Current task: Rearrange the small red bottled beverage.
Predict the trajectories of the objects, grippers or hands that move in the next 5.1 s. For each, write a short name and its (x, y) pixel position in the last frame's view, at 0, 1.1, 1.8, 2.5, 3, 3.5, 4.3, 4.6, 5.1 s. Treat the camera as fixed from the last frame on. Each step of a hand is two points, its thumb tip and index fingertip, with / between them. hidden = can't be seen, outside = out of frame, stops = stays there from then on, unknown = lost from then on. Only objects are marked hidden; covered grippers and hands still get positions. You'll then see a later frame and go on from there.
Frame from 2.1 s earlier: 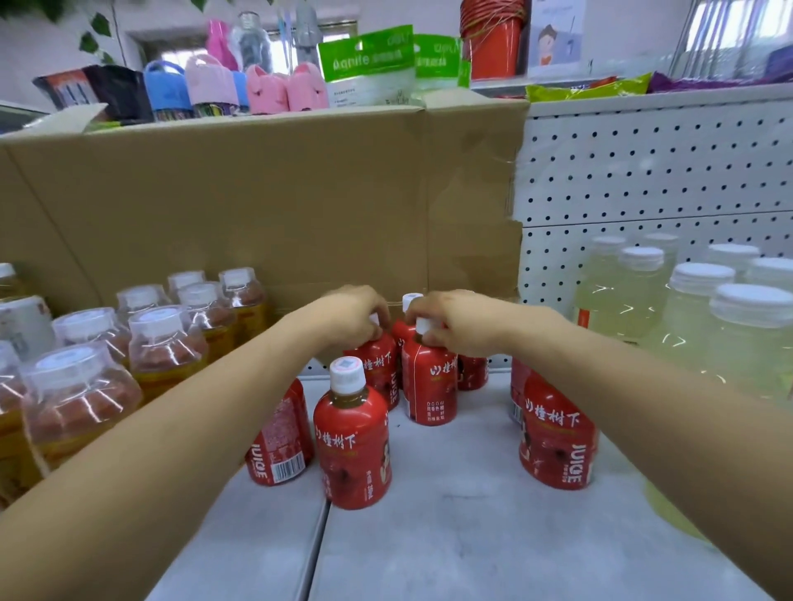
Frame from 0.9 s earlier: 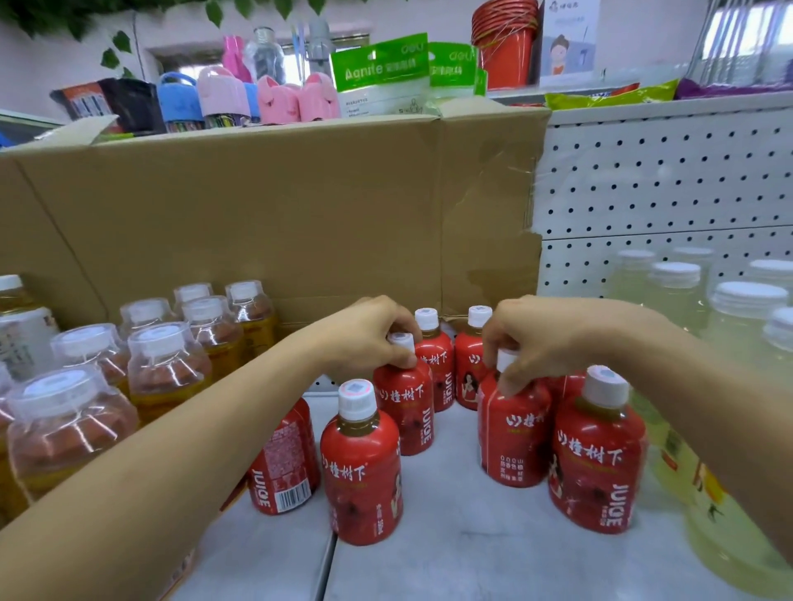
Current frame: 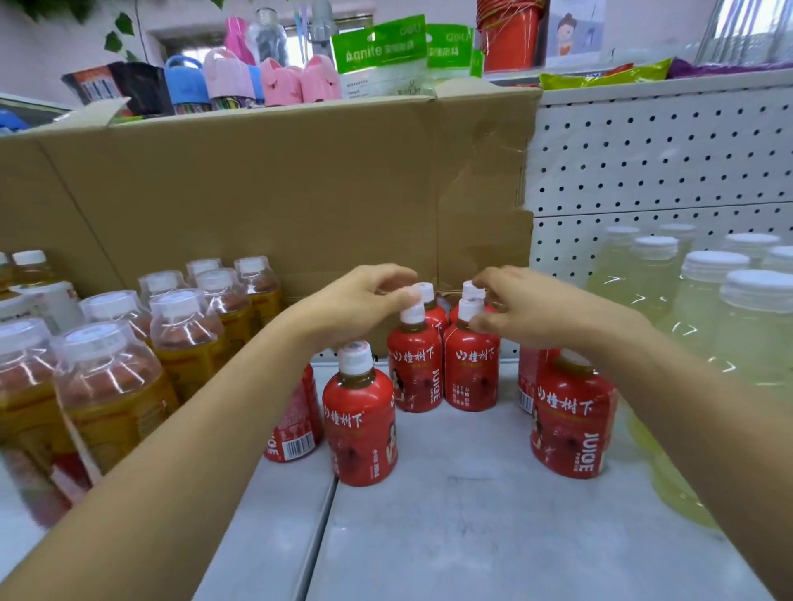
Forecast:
small red juice bottle: (359, 421) (416, 409) (416, 411) (418, 406) (423, 380) stops
small red juice bottle: (572, 419) (503, 408) (495, 411) (488, 404) (480, 389) stops
small red juice bottle: (294, 419) (294, 419) (294, 419) (294, 419) (294, 419) (311, 447) (374, 493) (387, 488) (388, 471)
small red juice bottle: (530, 378) (530, 378) (530, 378) (530, 378) (530, 378) (585, 432) outside (506, 586) (499, 537)
left hand: (420, 292)/(421, 279) (425, 354)/(427, 320) (429, 353)/(423, 323) (429, 352)/(421, 316) (316, 301)/(299, 276) (348, 356)/(334, 359) (408, 387)/(402, 391) (413, 383)/(419, 386) (405, 389)/(406, 355)
right hand: (469, 319)/(475, 285) (492, 344)/(486, 318) (467, 362)/(499, 336) (471, 355)/(473, 329) (549, 285)/(582, 264) (520, 328)/(544, 337) (498, 396)/(490, 399) (497, 405)/(484, 395) (490, 411)/(479, 391)

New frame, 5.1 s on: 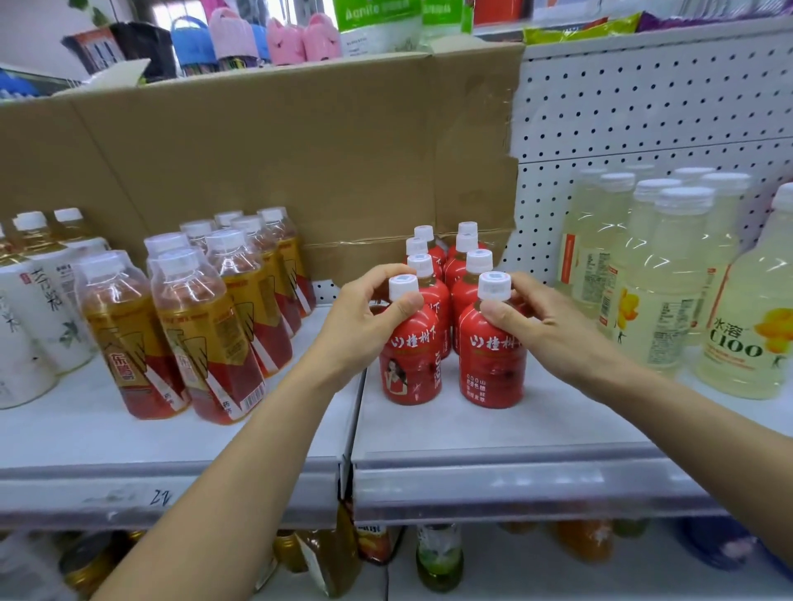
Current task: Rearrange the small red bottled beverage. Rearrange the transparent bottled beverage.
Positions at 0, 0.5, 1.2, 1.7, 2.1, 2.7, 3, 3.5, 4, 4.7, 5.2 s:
small red juice bottle: (410, 347) (419, 347) (553, 332) stops
small red juice bottle: (492, 347) (487, 346) (541, 339) stops
pale yellow C100 bottle: (662, 283) (662, 283) (686, 291) (628, 295) (675, 282) stops
pale yellow C100 bottle: (756, 301) (756, 301) (791, 294) outside outside stops
pale yellow C100 bottle: (632, 248) (632, 248) (632, 248) (632, 248) (649, 274) (574, 280) (569, 285) (569, 285) (569, 285) (569, 285) (583, 282)
pale yellow C100 bottle: (719, 242) (719, 242) (719, 242) (719, 242) (725, 266) (777, 260) (770, 255) (770, 255) (770, 255) (770, 255) (778, 256)
pale yellow C100 bottle: (601, 244) (601, 244) (601, 244) (601, 244) (601, 244) (601, 244) (623, 246) (629, 250) (642, 244) (667, 235) (777, 180)
pale yellow C100 bottle: hidden hidden hidden outside outside outside outside outside outside (742, 222) (766, 173)
left hand: (419, 291)/(418, 269) (426, 294)/(427, 263) (744, 252)/(668, 197) (613, 258)/(576, 196) (694, 206)/(665, 186) (635, 210)/(608, 195) (663, 176)/(616, 181) (611, 193)/(633, 185) (636, 194)/(625, 181) (626, 193)/(636, 175) (619, 224)/(586, 198)
right hand: (484, 301)/(475, 291) (498, 306)/(496, 285) (728, 262)/(790, 219) outside (705, 192)/(686, 183) (762, 186)/(749, 179) (672, 176)/(672, 164) (710, 185)/(680, 177) (704, 185)/(682, 175) (676, 190)/(647, 179) (782, 201)/(756, 190)

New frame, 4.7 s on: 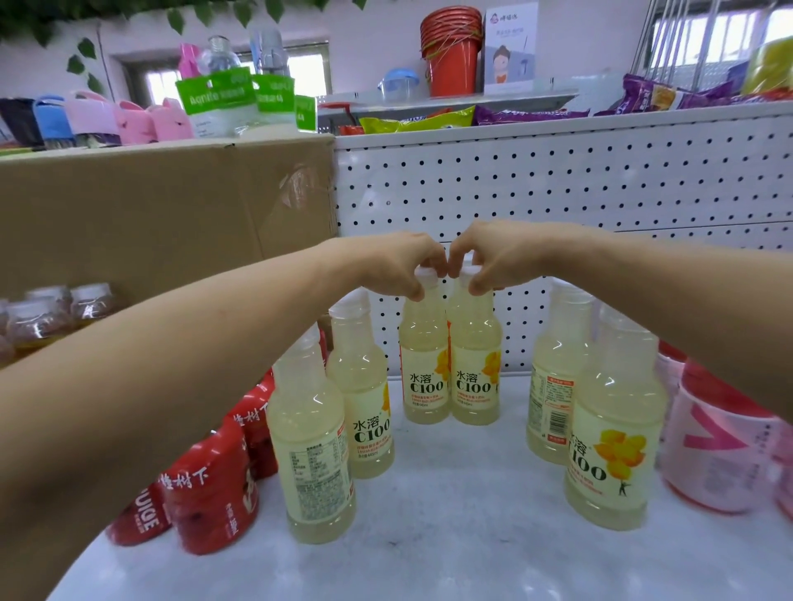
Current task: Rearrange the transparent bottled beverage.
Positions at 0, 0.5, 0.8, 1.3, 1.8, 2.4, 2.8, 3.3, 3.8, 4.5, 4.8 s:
pale yellow C100 bottle: (311, 440) (311, 440) (311, 440) (311, 440) (311, 440) (311, 440) (311, 442) (393, 435) (403, 425) (411, 415) (411, 411)
pale yellow C100 bottle: (616, 424) (616, 424) (616, 424) (616, 424) (616, 424) (616, 424) (632, 422) (583, 414) (511, 418) (503, 422) (506, 421)
pale yellow C100 bottle: (361, 390) (363, 392) (414, 388) (424, 388) (423, 385) (422, 383) (444, 409) stops
pale yellow C100 bottle: (559, 375) (557, 377) (509, 385) (491, 390) (491, 387) (493, 388) (500, 398) stops
pale yellow C100 bottle: (425, 351) (435, 313) stops
pale yellow C100 bottle: (475, 348) (480, 297) stops
left hand: (424, 291)/(444, 271) (371, 336)/(365, 299) (416, 329)/(437, 304) (453, 344)/(418, 303) (453, 376)/(408, 325) (435, 379)/(387, 322) (335, 438)/(266, 382) (451, 510)/(396, 419) (461, 531)/(402, 434) (459, 514)/(402, 436) (457, 517)/(405, 439)
right hand: (471, 292)/(450, 277) (554, 317)/(542, 299) (490, 319)/(484, 305) (460, 310)/(465, 278) (469, 324)/(485, 290) (468, 346)/(494, 290) (596, 395)/(685, 314) (548, 484)/(571, 421) (477, 519)/(514, 443) (462, 518)/(510, 443) (471, 518)/(507, 448)

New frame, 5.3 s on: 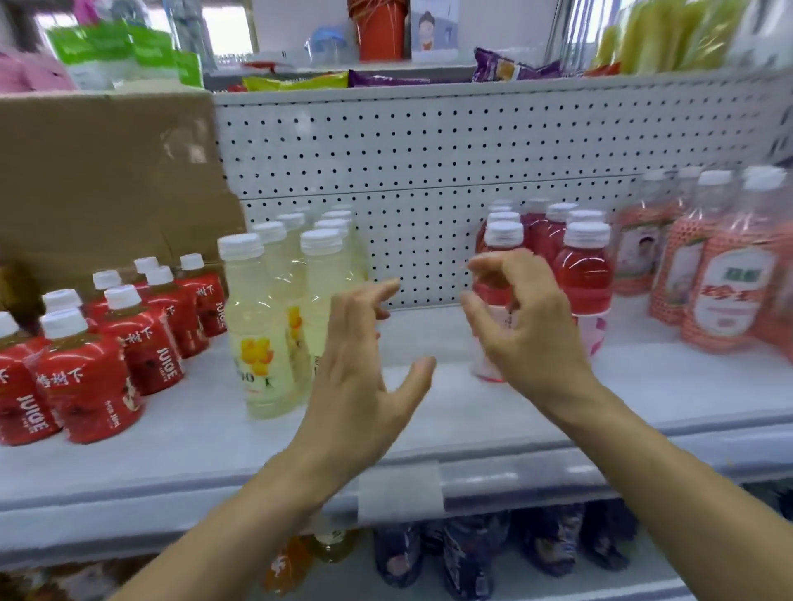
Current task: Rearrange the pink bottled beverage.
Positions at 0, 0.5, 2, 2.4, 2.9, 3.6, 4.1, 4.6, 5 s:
pink vitamin water bottle: (498, 297) (485, 306) (449, 293) stops
pink vitamin water bottle: (582, 291) (620, 309) (674, 275) stops
pink vitamin water bottle: (492, 263) (492, 263) (492, 263) (492, 263) (492, 263) (492, 263) (492, 263) (453, 288) (505, 282)
pink vitamin water bottle: hidden (547, 233) (498, 266) (447, 272) (445, 276) (454, 271) (483, 269) (500, 217) (500, 217)
pink vitamin water bottle: hidden (591, 213) (560, 268) (571, 264) (571, 264) (581, 253) (555, 246) (608, 225) (608, 225)
pink vitamin water bottle: hidden (525, 240) (525, 240) (525, 240) (502, 246) (496, 205) stops
pink vitamin water bottle: hidden (606, 197) (606, 197) (606, 197) (552, 228) (520, 204) stops
left hand: (428, 356)/(399, 283) (495, 265)/(476, 218) (515, 228)/(507, 225) (473, 224)/(455, 213) (500, 221)/(495, 212) (468, 237)/(456, 225) (496, 233)/(494, 214) (472, 243)/(450, 219) (505, 241)/(499, 232)
right hand: (468, 294)/(472, 264) (593, 251)/(607, 211) (559, 226)/(553, 222) (540, 209)/(554, 195) (527, 218)/(520, 209) (567, 231)/(564, 221) (524, 231)/(512, 223) (598, 242)/(601, 228) (575, 239)/(564, 231)

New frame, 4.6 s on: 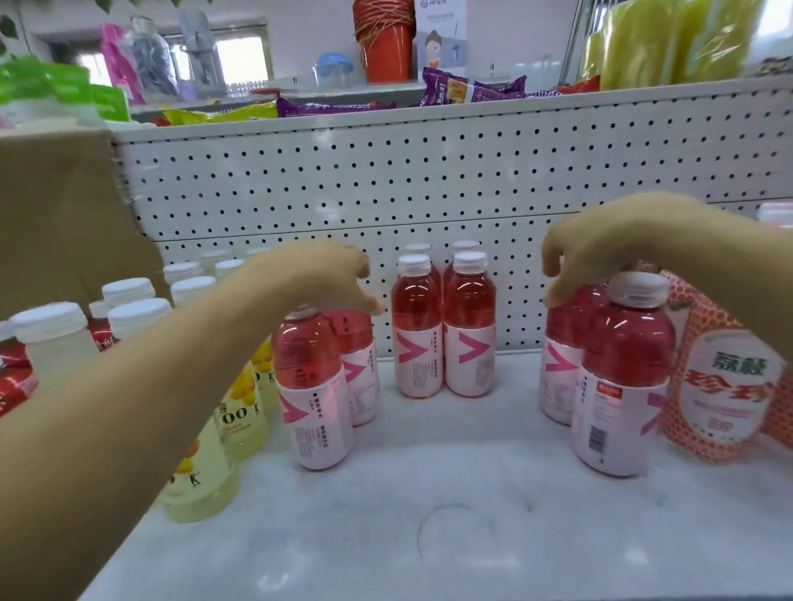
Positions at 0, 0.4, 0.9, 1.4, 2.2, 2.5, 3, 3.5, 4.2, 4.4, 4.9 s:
pink vitamin water bottle: (312, 390) (312, 390) (312, 390) (312, 390) (312, 390) (309, 379) (405, 401) (412, 400) (415, 395) (414, 393) (420, 397)
pink vitamin water bottle: (623, 378) (623, 378) (623, 378) (623, 378) (623, 378) (623, 374) (529, 392) (518, 399) (509, 399) (508, 398) (510, 392)
pink vitamin water bottle: (354, 359) (397, 363) (419, 362) (417, 358) (426, 298) stops
pink vitamin water bottle: (570, 351) (521, 362) (504, 362) (499, 362) (573, 436) stops
left hand: (381, 303)/(369, 268) (414, 305)/(415, 289) (458, 393)/(406, 308) (451, 414)/(405, 348) (367, 401)/(315, 342) (356, 412)/(303, 374) (456, 478)/(393, 415) (458, 475)/(401, 403) (454, 479)/(405, 414) (460, 483)/(406, 416) (453, 495)/(387, 421)
right hand: (543, 304)/(555, 282) (504, 304)/(494, 291) (465, 361)/(509, 302) (469, 414)/(502, 358) (551, 388)/(608, 307) (583, 397)/(635, 338) (492, 472)/(524, 397) (486, 494)/(515, 410) (480, 487)/(511, 412) (475, 490)/(509, 412) (611, 488)/(617, 418)

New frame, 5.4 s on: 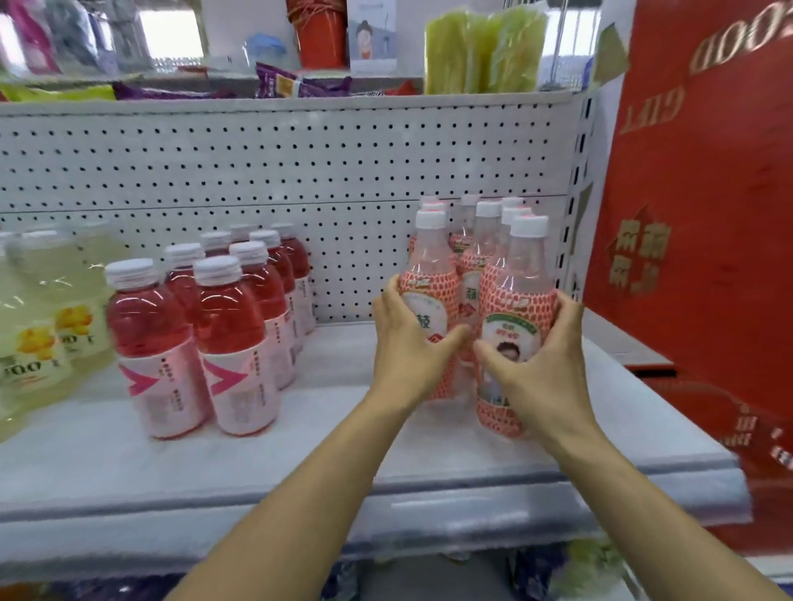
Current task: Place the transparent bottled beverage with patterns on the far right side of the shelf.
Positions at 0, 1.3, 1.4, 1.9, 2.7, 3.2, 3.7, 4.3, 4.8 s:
patterned lychee soda bottle: (430, 310) (372, 279) stops
patterned lychee soda bottle: (515, 332) (589, 294) stops
patterned lychee soda bottle: (496, 273) (496, 273) (496, 273) (527, 304) (542, 315) (542, 315) (542, 315) (542, 315) (518, 310)
patterned lychee soda bottle: hidden (410, 289) (398, 288) (390, 288) (390, 288) (390, 288) (390, 288) (388, 286) (425, 288)
patterned lychee soda bottle: (477, 273) (477, 273) (477, 273) (481, 283) (430, 276) (432, 279) (437, 271) stops
patterned lychee soda bottle: hidden (517, 222) (517, 222) (517, 222) (504, 267) (489, 267) (488, 261) (512, 243) (512, 243)
left hand: (468, 326)/(404, 273) (421, 229)/(401, 219) (401, 233)/(382, 209) (494, 222)/(486, 208) (452, 221)/(429, 213) (454, 232)/(433, 215) (440, 230)/(451, 212) (408, 220)/(394, 194) (429, 218)/(428, 202)
right hand: (470, 344)/(539, 286) (574, 263)/(625, 219) (561, 224)/(597, 174) (511, 224)/(515, 205) (487, 196)/(501, 194) (479, 218)/(475, 210) (476, 217)/(475, 203) (489, 197)/(496, 188) (494, 234)/(506, 230)

